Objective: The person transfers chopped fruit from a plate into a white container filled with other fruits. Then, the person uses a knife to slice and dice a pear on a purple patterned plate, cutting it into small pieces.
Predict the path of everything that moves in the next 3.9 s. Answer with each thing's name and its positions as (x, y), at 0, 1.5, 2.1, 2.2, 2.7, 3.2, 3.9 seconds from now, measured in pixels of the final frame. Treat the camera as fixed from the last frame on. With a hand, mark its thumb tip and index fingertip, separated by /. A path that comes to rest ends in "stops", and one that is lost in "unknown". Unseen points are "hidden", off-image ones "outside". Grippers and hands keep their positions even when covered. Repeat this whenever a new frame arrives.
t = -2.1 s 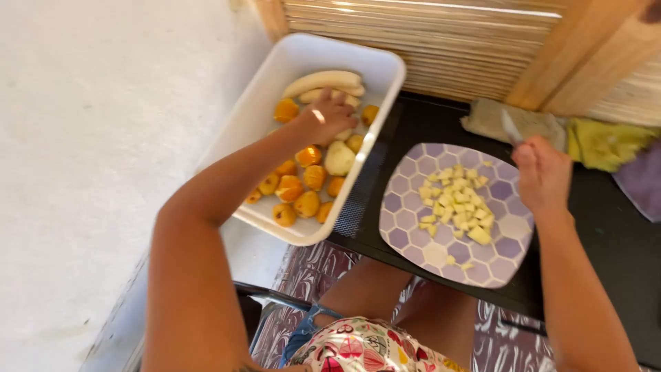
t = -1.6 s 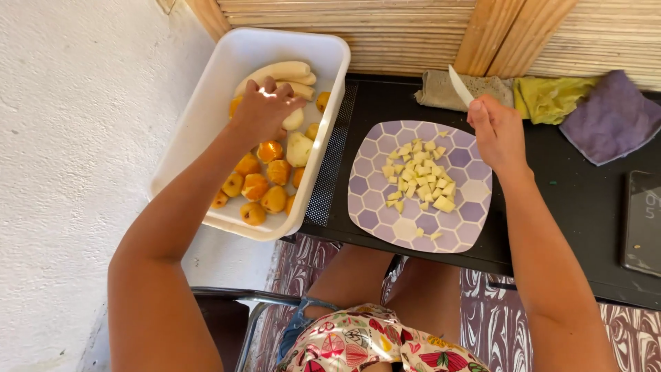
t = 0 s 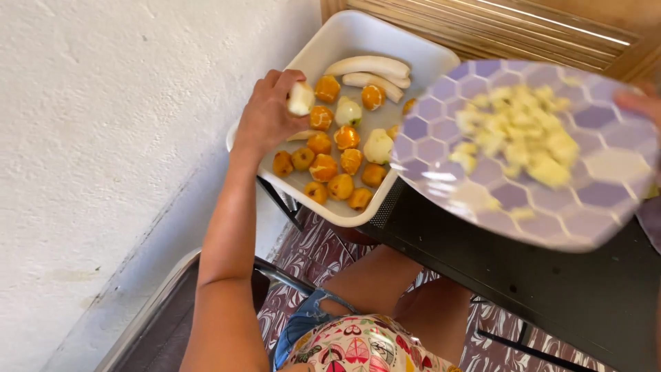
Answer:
purple hexagon-patterned plate: (525, 153) (401, 61) (314, 87) (304, 90) (286, 100) (286, 97) (291, 112)
small black-handled knife: hidden (515, 51) (430, 96) (406, 118) (319, 109) (326, 157) (308, 90)
pile of diced pale fruit: (516, 134) (395, 56) (318, 84) (314, 88) (313, 101) (330, 107) (367, 120)
whole peeled pear: (301, 98) (298, 132) hidden hidden hidden hidden hidden
left hand: (308, 118)/(303, 81) (308, 131)/(315, 108) (258, 84)/(267, 86) (257, 82)/(269, 83) (239, 88)/(255, 96) (226, 88)/(243, 80) (232, 99)/(248, 86)
right hand: (595, 85)/(600, 83) (488, 44)/(498, 43) (439, 117)/(427, 96) (413, 138)/(401, 108) (340, 140)/(327, 118) (350, 179)/(334, 157) (330, 123)/(317, 99)

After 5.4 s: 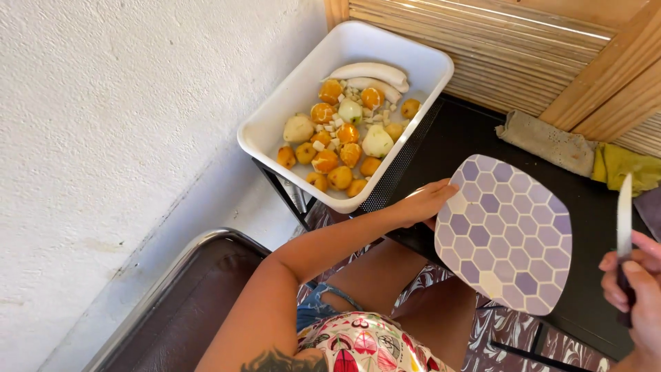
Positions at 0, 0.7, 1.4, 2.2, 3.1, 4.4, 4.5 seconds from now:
small black-handled knife: (624, 243) (619, 283) outside (541, 318) (511, 263) (497, 229) (496, 230)
peeled pale yellow pear: (377, 142) (377, 142) (378, 128) (490, 249) (492, 244) (493, 226) (491, 227)
left hand: (456, 185)/(466, 193) (383, 136)/(402, 112) (382, 150)/(389, 108) (482, 269)/(513, 226) (480, 258)/(505, 239) (482, 248)/(501, 227) (482, 249)/(500, 228)
right hand: (630, 263)/(630, 229) (619, 302)/(589, 282) outside (508, 344)/(517, 320) (500, 298)/(511, 274) (500, 268)/(499, 247) (497, 268)/(498, 247)

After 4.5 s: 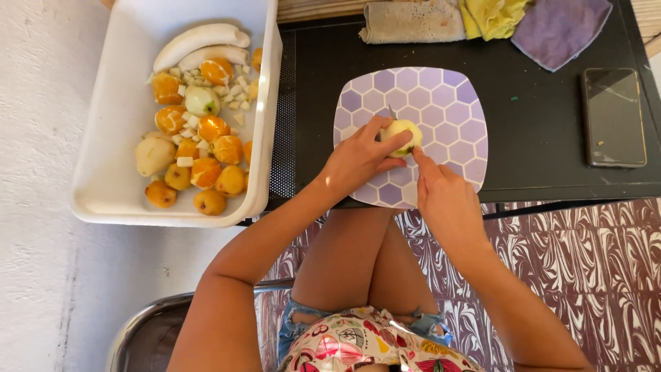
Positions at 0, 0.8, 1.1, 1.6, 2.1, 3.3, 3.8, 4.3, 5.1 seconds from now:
small black-handled knife: (406, 138) (416, 168) (422, 163) (438, 162) (422, 150) (408, 151) (436, 171) (433, 153) (393, 149)
peeled pale yellow pear: (402, 137) (387, 145) (382, 138) (383, 136) (394, 143) (397, 141) (384, 155) (382, 143) (385, 144)
peeled pear wedge: hidden hidden hidden hidden hidden hidden (409, 126) (419, 112) (417, 110)
left hand: (405, 163)/(409, 134) (393, 164)/(388, 128) (387, 158)/(382, 126) (396, 131)/(377, 125) (392, 170)/(400, 127) (385, 158)/(396, 146) (377, 163)/(385, 146) (371, 138)/(370, 128) (385, 148)/(381, 147)
right hand: (425, 175)/(416, 154) (431, 189)/(420, 170) (442, 192)/(429, 170) (453, 192)/(445, 168) (434, 188)/(430, 163) (423, 180)/(413, 161) (457, 202)/(448, 184) (452, 181)/(441, 162) (418, 180)/(407, 162)

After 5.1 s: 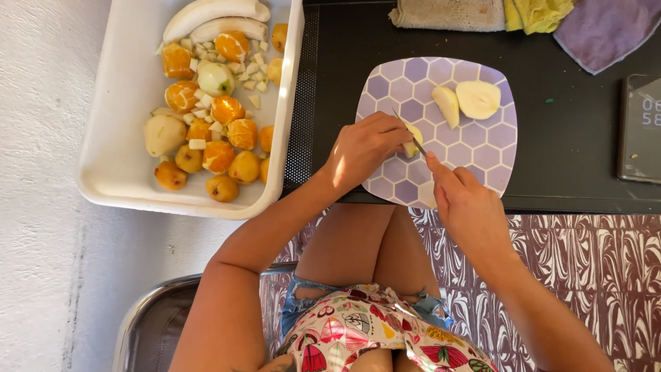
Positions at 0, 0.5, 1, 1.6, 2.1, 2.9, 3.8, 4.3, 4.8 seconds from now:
small black-handled knife: (417, 145) (419, 147) (418, 151) (425, 160) (439, 165) (414, 154) (413, 150) (440, 183) (477, 178)
peeled pale yellow pear: (410, 139) (411, 139) (413, 142) (414, 143) (394, 160) (406, 144) (407, 139) stops
left hand: (408, 143)/(405, 141) (414, 145)/(409, 144) (415, 152)/(415, 148) (414, 156)/(418, 147) (393, 181)/(389, 148) (399, 153)/(398, 151) (401, 157)/(397, 151) (399, 149)/(393, 147) (388, 165)/(382, 151)
right hand: (442, 180)/(430, 159) (430, 172)/(421, 157) (433, 174)/(425, 161) (442, 183)/(432, 167) (460, 192)/(452, 174) (438, 197)/(426, 172) (433, 181)/(422, 161) (476, 226)/(459, 194) (495, 213)/(489, 182)

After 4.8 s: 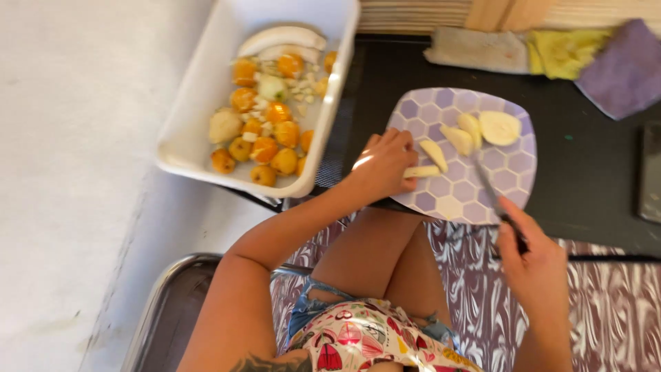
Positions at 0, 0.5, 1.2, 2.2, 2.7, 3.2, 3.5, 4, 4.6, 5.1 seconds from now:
small black-handled knife: (493, 196) (529, 166) (525, 108) (452, 124) (435, 145) (445, 134) (439, 156) (431, 163) (441, 148) (431, 160)
peeled pale yellow pear: (434, 154) (434, 154) (439, 160) (448, 133) (414, 142) (418, 145) (429, 158) stops
thin pear core slice: (421, 172) (237, 84) (229, 101) stops
left hand: (411, 180)/(408, 168) (243, 99)/(228, 96) (426, 161)/(438, 146) (432, 134)/(443, 124) (411, 145)/(411, 132) (416, 151)/(414, 138) (422, 158)/(425, 148) (422, 156)/(429, 148) (417, 150)/(421, 146) (417, 150)/(426, 149)
right hand: (507, 230)/(504, 201) (533, 199)/(521, 192) (527, 134)/(512, 134) (441, 140)/(473, 131) (435, 153)/(463, 142) (434, 158)/(461, 136) (432, 173)/(457, 152) (430, 168)/(459, 157) (453, 163)/(463, 142) (427, 173)/(463, 154)

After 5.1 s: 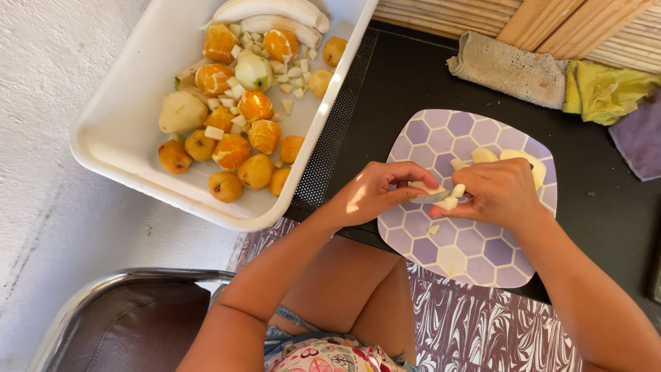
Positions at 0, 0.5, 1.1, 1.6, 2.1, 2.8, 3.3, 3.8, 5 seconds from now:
small black-handled knife: (435, 197) (447, 191) (431, 206) (444, 192) (464, 173) (499, 170) (497, 169) (456, 176) (449, 166)
peeled pale yellow pear: (434, 194) (432, 197) (435, 194) (434, 199) (423, 186) (474, 181) (492, 182) (486, 170) (444, 174)
left hand: (425, 191)/(434, 189) (425, 194)/(429, 188) (427, 196)/(435, 192) (427, 201)/(429, 192) (421, 195)/(418, 187) (471, 187)/(455, 182) (490, 189)/(474, 184) (491, 177)/(485, 149) (445, 178)/(439, 168)
right hand: (427, 212)/(474, 196) (429, 217)/(486, 191) (426, 211)/(470, 202) (429, 225)/(482, 189) (488, 172)/(517, 182) (468, 175)/(500, 183) (473, 178)/(508, 187) (468, 171)/(493, 192) (460, 178)/(482, 199)

